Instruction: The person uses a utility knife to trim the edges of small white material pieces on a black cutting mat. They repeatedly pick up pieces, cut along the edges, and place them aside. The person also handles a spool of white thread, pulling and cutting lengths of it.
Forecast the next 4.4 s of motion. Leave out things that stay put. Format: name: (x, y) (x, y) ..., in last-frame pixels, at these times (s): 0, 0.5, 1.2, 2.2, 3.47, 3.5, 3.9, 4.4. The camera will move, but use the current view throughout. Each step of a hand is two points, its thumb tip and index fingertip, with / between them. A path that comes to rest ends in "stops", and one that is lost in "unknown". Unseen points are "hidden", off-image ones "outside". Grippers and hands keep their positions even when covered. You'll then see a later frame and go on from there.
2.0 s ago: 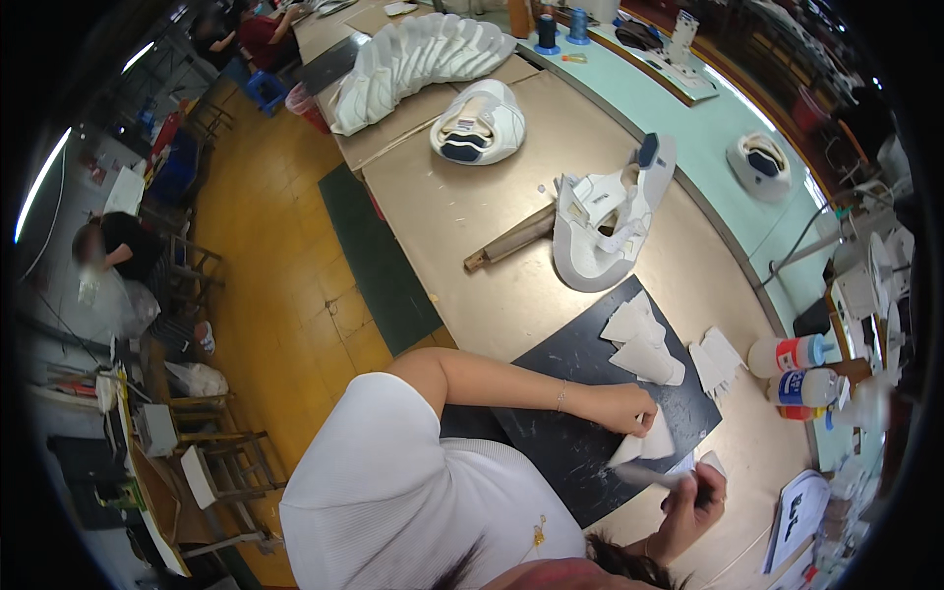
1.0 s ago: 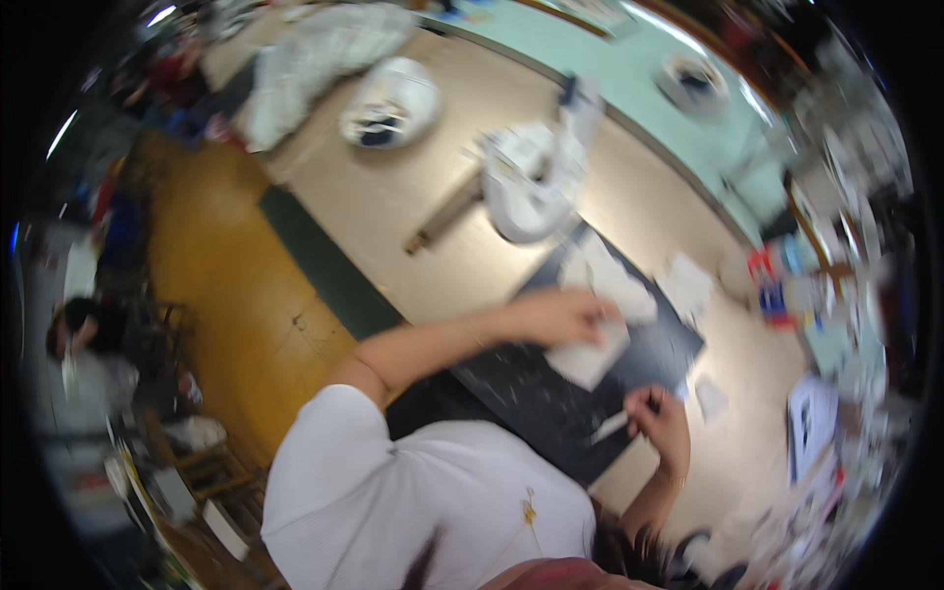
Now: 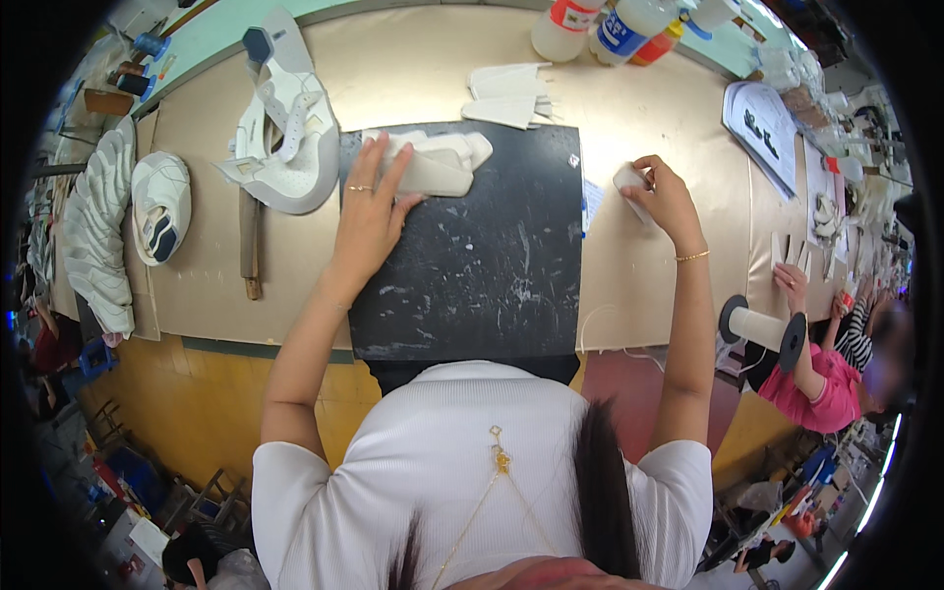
white fabric piece: (633, 189) (618, 206) (481, 249) (482, 263) (471, 271) (472, 271) (476, 267) (489, 268)
small dark thread snips: (646, 180) (649, 247) (592, 331) (543, 253) (511, 265) (511, 265) (517, 266) (559, 277)
thin white tape strand: (597, 313) (597, 313) (589, 305) (503, 246) (472, 252) (473, 252) (479, 249) (507, 261)
left hand: (414, 198)/(407, 146) (449, 259)/(444, 214) (470, 304)/(482, 272) (473, 310)/(478, 275) (474, 320)/(481, 285) (473, 322)/(481, 286) (472, 314)/(476, 279) (478, 309)/(478, 252)
right hand: (624, 194)/(634, 174) (622, 200)/(631, 173) (576, 326)/(586, 330) (512, 242)/(518, 243) (485, 251)/(496, 259) (485, 253)/(495, 260) (489, 258)/(500, 259) (529, 266)/(538, 278)

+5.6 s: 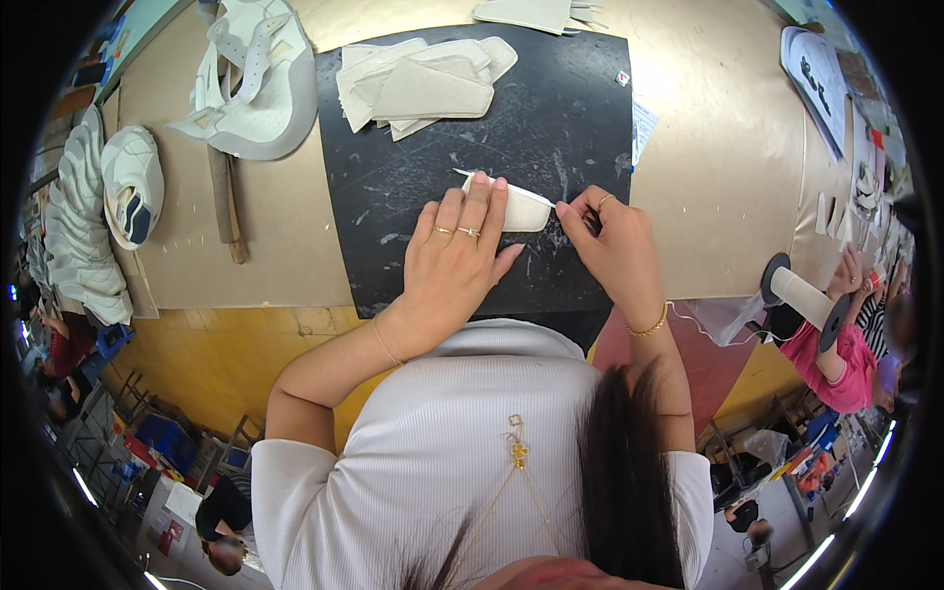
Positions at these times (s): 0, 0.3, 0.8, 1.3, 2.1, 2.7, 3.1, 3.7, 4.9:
white fabric piece: (516, 209) (510, 208) (505, 206) (528, 207) (526, 190) (527, 190) (522, 193) (518, 203) (538, 211)
small dark thread snips: (590, 220) (588, 220) (584, 220) (594, 227) (578, 226) (585, 213) (580, 225) (569, 223) (575, 241)
thin white tape strand: (537, 198) (541, 199) (537, 196) (553, 201) (553, 189) (554, 186) (543, 176) stops
left hand: (506, 249)/(502, 183) (511, 249)/(527, 192) (487, 247)/(489, 181) (490, 238)/(520, 210) (514, 227)/(528, 187) (511, 230)/(529, 191) (513, 227)/(525, 191) (505, 221)/(523, 190) (517, 222)/(530, 180)
right hand: (560, 205)/(577, 219) (560, 205)/(577, 218) (557, 205)/(576, 217) (565, 210)/(569, 208) (561, 211)/(551, 180) (564, 203)/(560, 183) (565, 214)/(549, 177) (566, 218)/(547, 176) (560, 224)/(549, 187)

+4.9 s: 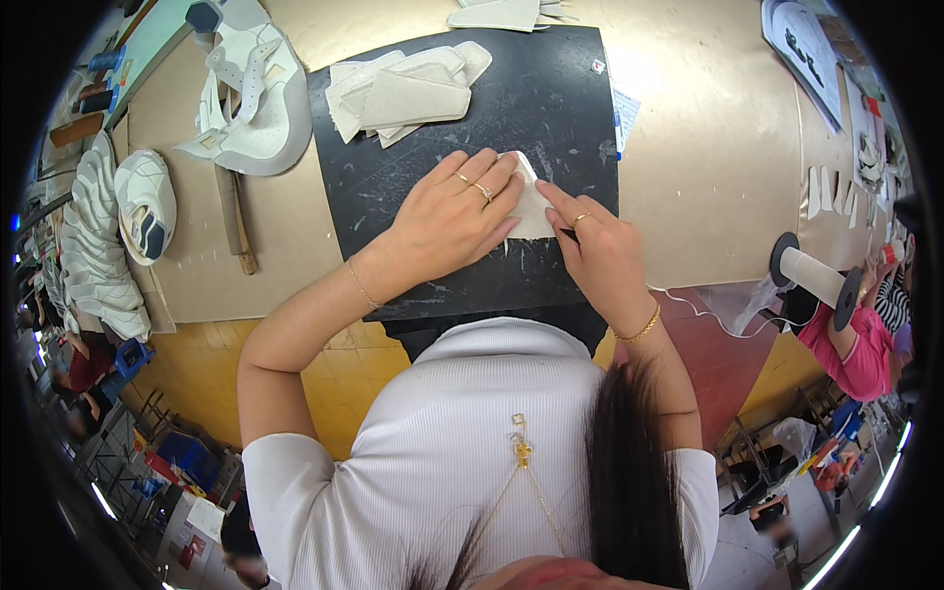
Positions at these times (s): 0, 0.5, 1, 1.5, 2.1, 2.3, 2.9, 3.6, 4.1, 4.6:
white fabric piece: (528, 206) (526, 211) (526, 209) (527, 197) (529, 198) (529, 198) (528, 197) (526, 196) (523, 193) (519, 188)
small dark thread snips: (568, 233) (560, 234) (563, 232) (599, 261) (603, 256) (606, 252) (597, 240) (587, 221) (592, 247) (586, 252)
thin white tape strand: (529, 171) (531, 176) (531, 174) (548, 196) (563, 221) (565, 220) (566, 212) (547, 196) stops
left hand: (509, 219)/(517, 176) (509, 220)/(524, 172) (505, 221)/(529, 179) (502, 216)/(523, 166) (501, 212)/(531, 177) (500, 214)/(530, 176) (500, 215)/(526, 176) (502, 214)/(533, 177) (498, 219)/(534, 181) (509, 239)/(539, 196)
right hand: (553, 218)/(537, 182) (551, 223)/(535, 184) (555, 221)/(536, 183) (583, 245)/(562, 207) (575, 241)/(562, 207) (577, 238)/(565, 206) (560, 231)/(577, 208) (555, 209)/(558, 198) (573, 228)/(558, 206) (578, 243)/(557, 210)

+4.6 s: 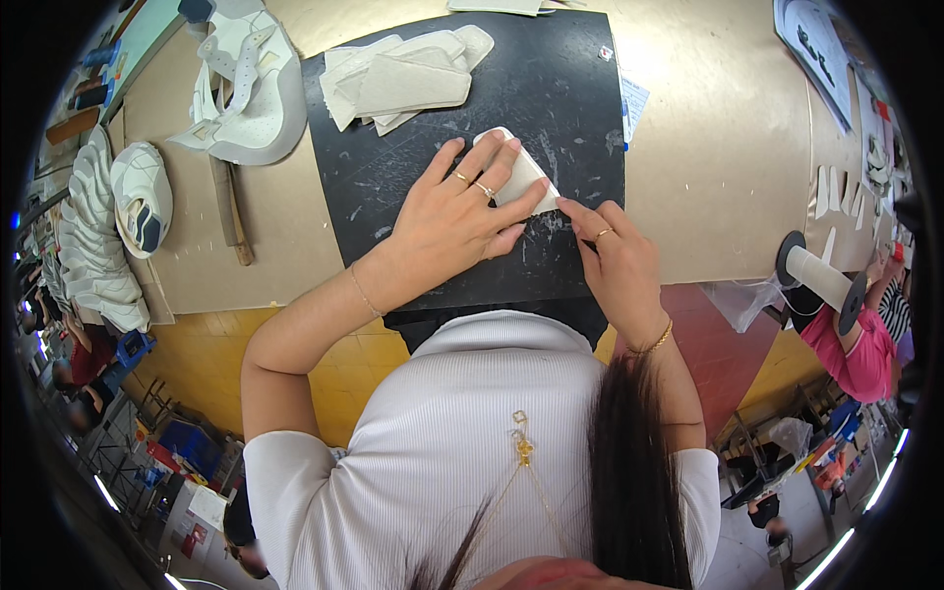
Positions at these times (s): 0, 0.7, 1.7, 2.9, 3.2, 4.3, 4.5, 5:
white fabric piece: (413, 84) (413, 84) (413, 84) (413, 84) (405, 89) (420, 87) (427, 84) (464, 189)
white fabric piece: (522, 177) (516, 183) (487, 213) outside stops
small dark thread snips: (590, 245) (645, 236) hidden (655, 220) (646, 214) (628, 207) (598, 197) (532, 167)
thin white tape strand: (553, 190) (583, 218) (546, 189) (605, 202) (592, 193) (570, 195) (536, 187) (483, 166)
left hand: (510, 230)/(542, 186) (506, 192)/(512, 146) (492, 221)/(472, 196) (464, 3)/outside (402, 104)/(375, 76) (430, 54)/(408, 24) (412, 79)/(400, 55) (455, 218)/(452, 187)
right hand: (582, 235)/(561, 201) (614, 239)/(630, 203) (559, 199)/(560, 162) (624, 205)/(632, 202) (614, 196)/(623, 193) (590, 197)/(601, 190) (556, 186)/(568, 175) (488, 168)/(500, 179)

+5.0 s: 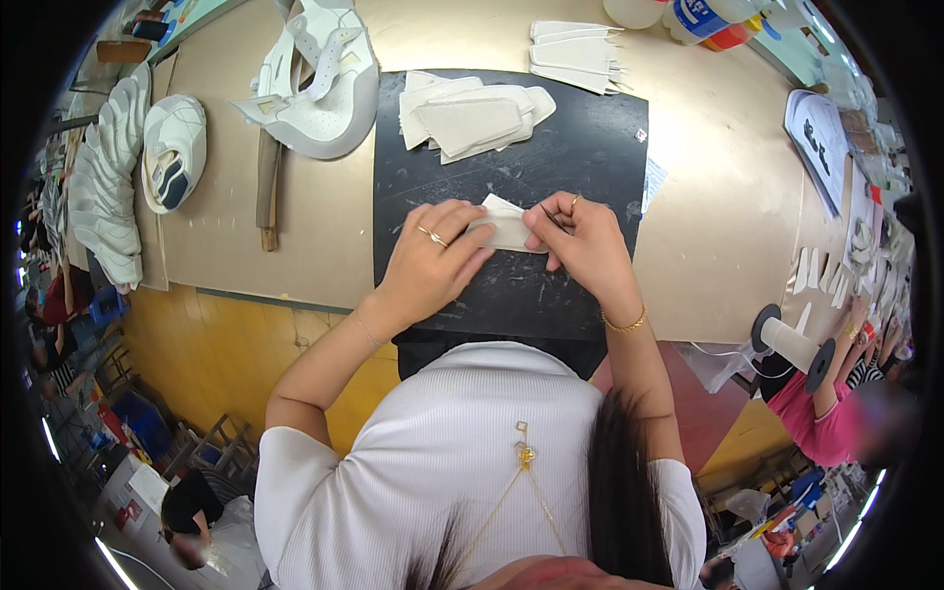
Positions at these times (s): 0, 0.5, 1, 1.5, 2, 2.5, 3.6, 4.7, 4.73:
white fabric piece: (503, 227) (496, 225) (498, 227) (516, 230) (519, 229) (518, 227) (564, 219) (544, 233) (544, 233)
small dark thread snips: (561, 220) (541, 214) (541, 215) (596, 252) (590, 246) (587, 245) (597, 253) (578, 268) (578, 268)
thin white tape strand: (519, 211) (492, 199) (502, 200) (543, 224) (549, 227) (552, 229) (572, 212) (566, 219) (566, 218)
left hand: (483, 252)/(488, 224) (476, 250)/(494, 228) (477, 249)/(493, 228) (485, 247)/(504, 210) (488, 243)/(516, 210) (496, 249)/(538, 224) (535, 244)/(560, 214) (530, 222)/(551, 186) (528, 222)/(549, 188)
right hand: (525, 213)/(530, 225) (511, 208)/(517, 218) (510, 206)/(519, 216) (569, 236)/(580, 247) (565, 232)/(580, 244) (565, 233)/(581, 244) (585, 245)/(579, 220) (581, 265)/(569, 232) (582, 265)/(570, 231)

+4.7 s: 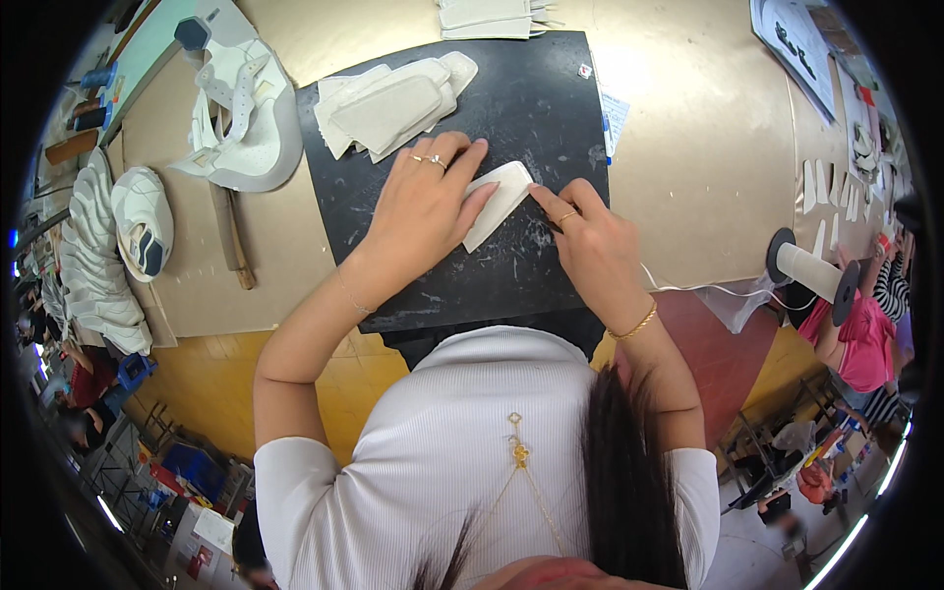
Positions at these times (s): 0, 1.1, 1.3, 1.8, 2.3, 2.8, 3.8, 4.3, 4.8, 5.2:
white fabric piece: (494, 201) (521, 215) (521, 215) (500, 202) (498, 195) (499, 196) (491, 203) (483, 222) (491, 202) (499, 176)
small dark thread snips: (553, 226) (556, 231) (553, 231) (524, 214) (571, 253) (566, 256) (565, 239) (564, 230) (574, 214) (603, 205)
thin white tape strand: (527, 176) (528, 178) (528, 179) (501, 164) (527, 194) (530, 200) (566, 235) (547, 212) (551, 196) (564, 169)
left hand: (485, 190)/(498, 149) (505, 214)/(514, 189) (503, 212)/(514, 189) (473, 196)/(495, 168) (464, 194)/(491, 159) (468, 197)/(492, 161) (475, 192)/(452, 159) (468, 215)/(447, 192) (472, 193)/(447, 169) (490, 166)/(482, 130)
right hand: (558, 221)/(535, 188) (556, 232)/(535, 193) (555, 234)/(532, 193) (538, 208)/(514, 175) (572, 245)/(545, 215) (574, 253)/(542, 219) (576, 240)/(591, 196) (559, 236)/(562, 206) (564, 211)/(563, 193) (580, 188)/(583, 165)

